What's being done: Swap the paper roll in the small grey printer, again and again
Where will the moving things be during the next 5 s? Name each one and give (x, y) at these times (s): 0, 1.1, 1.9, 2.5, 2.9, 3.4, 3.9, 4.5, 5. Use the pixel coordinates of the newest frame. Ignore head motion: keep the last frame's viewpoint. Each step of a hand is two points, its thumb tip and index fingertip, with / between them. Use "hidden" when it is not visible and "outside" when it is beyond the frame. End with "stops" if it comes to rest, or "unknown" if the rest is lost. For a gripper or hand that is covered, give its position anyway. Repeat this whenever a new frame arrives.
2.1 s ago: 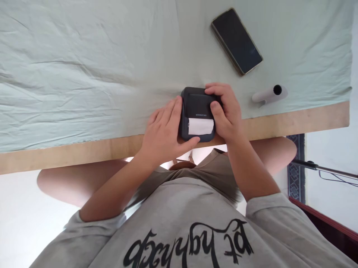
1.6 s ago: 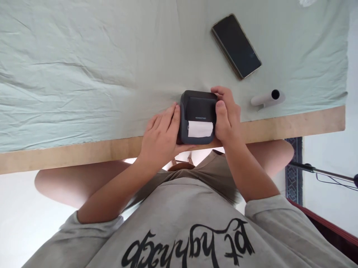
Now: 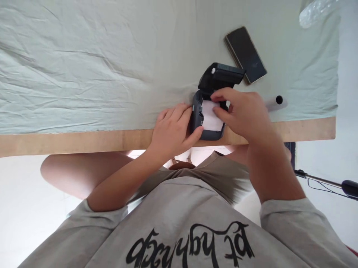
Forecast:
thick white paper roll: (211, 114) (262, 105) (242, 98) stops
thin paper roll with black core: (274, 103) (274, 103) (274, 103) (276, 107) (272, 108) (224, 107) (213, 106) (214, 111) (213, 115)
left hand: (200, 127)/(194, 111) (204, 126)/(195, 110) (202, 125)/(193, 110) (200, 123)/(193, 111) (201, 124)/(194, 112) (201, 129)/(194, 112) (201, 130)/(194, 112) (208, 117)/(202, 92) (210, 123)/(201, 91)
right hand: (215, 109)/(212, 101) (245, 102)/(245, 107) (266, 105)/(290, 89) (269, 112)/(287, 94) (266, 113)/(275, 113) (222, 113)/(228, 110) (221, 111)/(218, 113) (217, 125)/(213, 125) (233, 99)/(246, 67)

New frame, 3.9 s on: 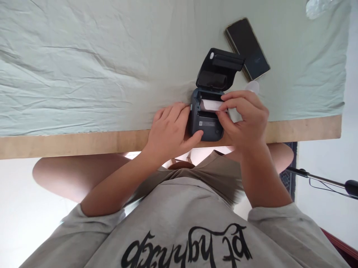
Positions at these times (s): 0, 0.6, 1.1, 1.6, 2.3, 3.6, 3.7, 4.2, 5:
thin paper roll with black core: (211, 106) (212, 111) (212, 115) hidden hidden hidden hidden hidden hidden
left hand: (199, 131)/(192, 112) (207, 117)/(201, 89) (208, 123)/(199, 88) (209, 124)/(199, 86) (211, 121)/(208, 99) (209, 120)/(209, 99) (208, 120)/(209, 98) (208, 120)/(206, 99) (211, 118)/(207, 96)
right hand: (220, 110)/(218, 113) (217, 125)/(212, 125) (233, 98)/(248, 61) (246, 124)/(239, 124) (219, 112)/(235, 126) (224, 158)/(252, 164) (231, 163)/(261, 168) (230, 129)/(254, 129) (225, 130)/(248, 133)

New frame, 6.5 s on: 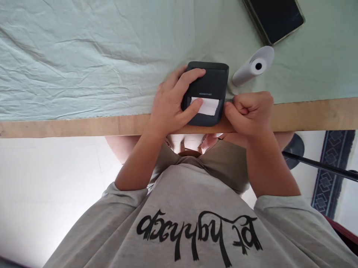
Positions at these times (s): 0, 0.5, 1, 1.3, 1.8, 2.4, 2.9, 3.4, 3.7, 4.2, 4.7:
left hand: (203, 101)/(206, 74) (202, 100)/(203, 74) (202, 103)/(197, 69) (203, 106)/(193, 67) (202, 122)/(189, 76) (204, 128)/(188, 81) (201, 127)/(187, 82) (200, 126)/(182, 85) (201, 127)/(184, 84) stops
right hand: (224, 105)/(252, 117) (227, 105)/(253, 115) (226, 105)/(252, 115) (226, 103)/(251, 114) (223, 100)/(251, 113) (232, 102)/(237, 102) (230, 101)/(235, 100) (226, 102)/(235, 105) (224, 102)/(233, 104) (218, 96)/(230, 104) (212, 102)/(231, 104)

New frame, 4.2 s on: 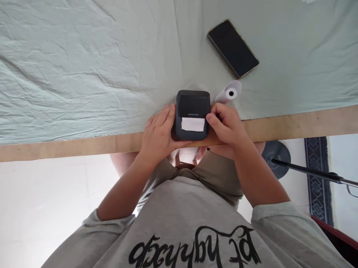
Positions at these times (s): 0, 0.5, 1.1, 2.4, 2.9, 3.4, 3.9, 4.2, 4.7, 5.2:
thick white paper roll: (228, 93) (228, 93) (228, 93) (228, 93) (228, 93) (224, 95) (219, 102) (218, 101) (218, 100) (217, 104)
thin paper roll with black core: hidden hidden (193, 112) (275, 116) (255, 100) stops
left hand: (192, 139)/(178, 104) (192, 139)/(178, 105) (192, 135)/(176, 104) (181, 136)/(176, 105) (178, 134)/(176, 106) (180, 133)/(175, 105) stops
right hand: (204, 115)/(215, 122) (200, 121)/(216, 121) (199, 97)/(209, 104) (255, 112)/(262, 118) (246, 108)/(263, 89) (219, 100)/(223, 88) (215, 111)/(217, 91) (214, 112)/(215, 93) (216, 112)/(217, 90) (214, 115)/(213, 96)

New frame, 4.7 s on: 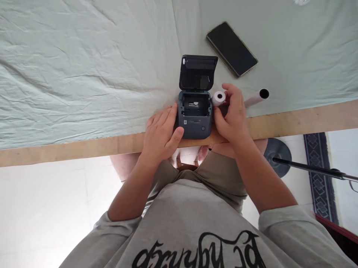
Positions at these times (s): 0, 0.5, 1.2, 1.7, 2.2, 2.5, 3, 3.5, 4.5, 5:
thick white paper roll: (219, 98) (217, 102) (226, 99) (222, 95) (196, 97) (194, 106) (196, 113) (195, 115) hidden hidden
left hand: (184, 128)/(179, 105) (184, 128)/(178, 106) (184, 127)/(179, 105) (186, 127)/(180, 105) (187, 128)/(178, 106) (188, 128)/(177, 106) (189, 117)/(180, 100) (193, 124)/(181, 101) (196, 126)/(186, 102) (196, 140)/(180, 105)
right hand: (217, 110)/(218, 88) (215, 114)/(214, 94) (226, 106)/(231, 85) (219, 105)/(216, 85) (194, 102)/(194, 97) (198, 106)/(196, 110) (199, 126)/(194, 128) (214, 92)/(222, 63) (199, 111)/(199, 92) (212, 101)/(208, 85)

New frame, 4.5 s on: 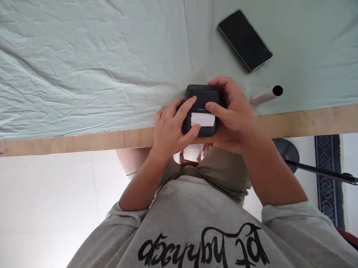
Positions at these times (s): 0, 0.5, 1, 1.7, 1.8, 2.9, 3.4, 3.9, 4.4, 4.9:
thick white paper roll: hidden hidden hidden hidden hidden (203, 108) (206, 109) (244, 99) (234, 93) (234, 93)
left hand: (203, 123)/(193, 97) (202, 138)/(187, 101) (204, 139)/(188, 99) (199, 129)/(183, 101) (193, 123)/(182, 102) (192, 124)/(186, 109) (185, 122)/(188, 110) (187, 121)/(188, 110) stops
right hand: (206, 107)/(207, 87) (221, 97)/(217, 80) (220, 99)/(217, 83) (222, 99)/(222, 79) (223, 102)/(223, 82) (210, 102)/(203, 98) (215, 112)/(208, 97) (225, 102)/(235, 102) (246, 101)/(260, 79) (256, 103)/(260, 86)

